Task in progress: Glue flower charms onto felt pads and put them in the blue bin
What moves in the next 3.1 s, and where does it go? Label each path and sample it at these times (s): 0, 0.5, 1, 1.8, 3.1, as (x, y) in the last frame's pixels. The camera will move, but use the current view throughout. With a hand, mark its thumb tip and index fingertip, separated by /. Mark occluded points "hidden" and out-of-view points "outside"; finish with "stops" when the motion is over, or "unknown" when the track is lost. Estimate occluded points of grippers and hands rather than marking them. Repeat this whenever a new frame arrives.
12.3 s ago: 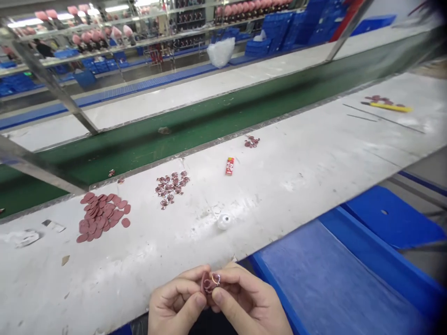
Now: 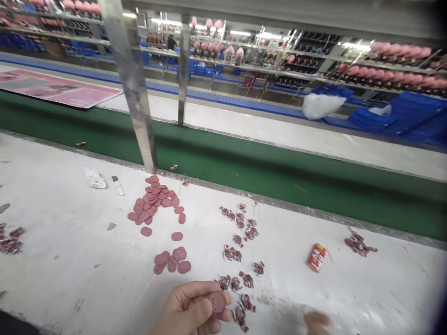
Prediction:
maroon oval felt pad: (217, 301) hidden hidden (227, 322) outside
red and white flower charm: (174, 167) (177, 169) (215, 190) (247, 327) outside

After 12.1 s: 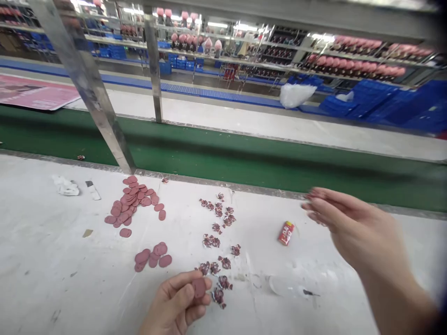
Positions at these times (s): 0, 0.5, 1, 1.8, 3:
maroon oval felt pad: (198, 288) (221, 324) (224, 328) (228, 331) outside
red and white flower charm: (307, 196) (266, 262) (227, 324) (230, 326) outside
left hand: (194, 282)/(199, 274) (219, 328)/(219, 303) outside/(217, 324) outside (166, 258)/(162, 255)

